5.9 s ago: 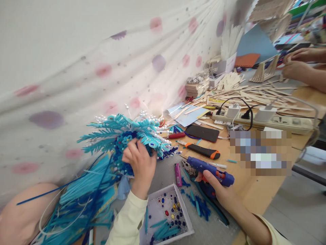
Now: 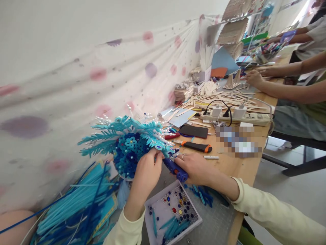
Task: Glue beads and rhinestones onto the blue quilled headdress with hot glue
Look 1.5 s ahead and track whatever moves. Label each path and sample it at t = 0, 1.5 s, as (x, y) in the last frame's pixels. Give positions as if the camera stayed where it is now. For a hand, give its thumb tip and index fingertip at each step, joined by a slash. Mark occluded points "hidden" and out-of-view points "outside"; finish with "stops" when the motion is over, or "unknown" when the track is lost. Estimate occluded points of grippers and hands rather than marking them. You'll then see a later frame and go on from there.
blue hot glue gun: (175, 169) (224, 180)
left hand: (160, 153)/(165, 157) (90, 218)/(89, 216)
right hand: (177, 173)/(178, 167) (219, 165)/(217, 183)

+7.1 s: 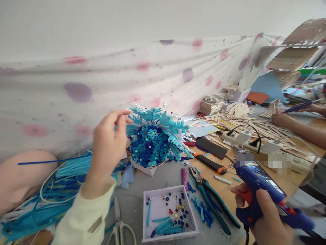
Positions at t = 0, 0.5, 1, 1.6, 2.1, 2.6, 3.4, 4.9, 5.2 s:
blue hot glue gun: (265, 194) (247, 192) (245, 194) (246, 194) (246, 194) (246, 194) (247, 197) (243, 214) (244, 211)
left hand: (127, 120)/(131, 115) (57, 162)/(73, 167) (111, 184)/(124, 185) (158, 202)/(163, 206) (153, 200)/(158, 201) (169, 204)/(173, 201) (175, 205)/(177, 204) (145, 202)/(152, 206) (152, 202)/(157, 205)
right hand: (257, 186)/(244, 187) (249, 184)/(246, 188) (247, 186)/(248, 188) (251, 185)/(248, 190) (250, 186)/(250, 193) (251, 185)/(251, 194) (250, 182)/(249, 193) (253, 202)/(248, 214) (257, 203)/(251, 214)

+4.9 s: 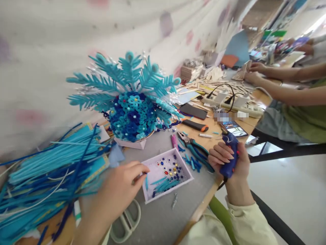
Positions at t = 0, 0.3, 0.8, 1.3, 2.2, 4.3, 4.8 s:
blue hot glue gun: (230, 153) (229, 151) (231, 150) (230, 152) (195, 163) (176, 141) (160, 132)
blue quilled headdress: (131, 105) (131, 105) (131, 105) (131, 105) (131, 105) hidden (134, 114)
white box stand: (132, 143) (132, 143) (132, 143) (132, 143) (132, 143) hidden (138, 147)
left hand: (143, 171)/(150, 172) (150, 169)/(155, 170) (157, 165)/(157, 166) (155, 170)/(162, 169) (164, 167)/(166, 164) unknown
right hand: (240, 141)/(232, 152) (241, 141)/(233, 152) (239, 136)/(234, 150) (235, 139)/(232, 154) (189, 160)/(177, 155) (175, 130)/(170, 151) (163, 118)/(156, 137)

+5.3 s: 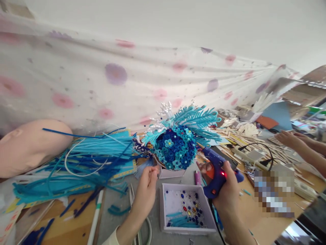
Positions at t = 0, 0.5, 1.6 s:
blue hot glue gun: (219, 170) hidden (204, 197)
left hand: (159, 167)/(158, 172) (162, 173)/(160, 171) (163, 175)/(163, 173)

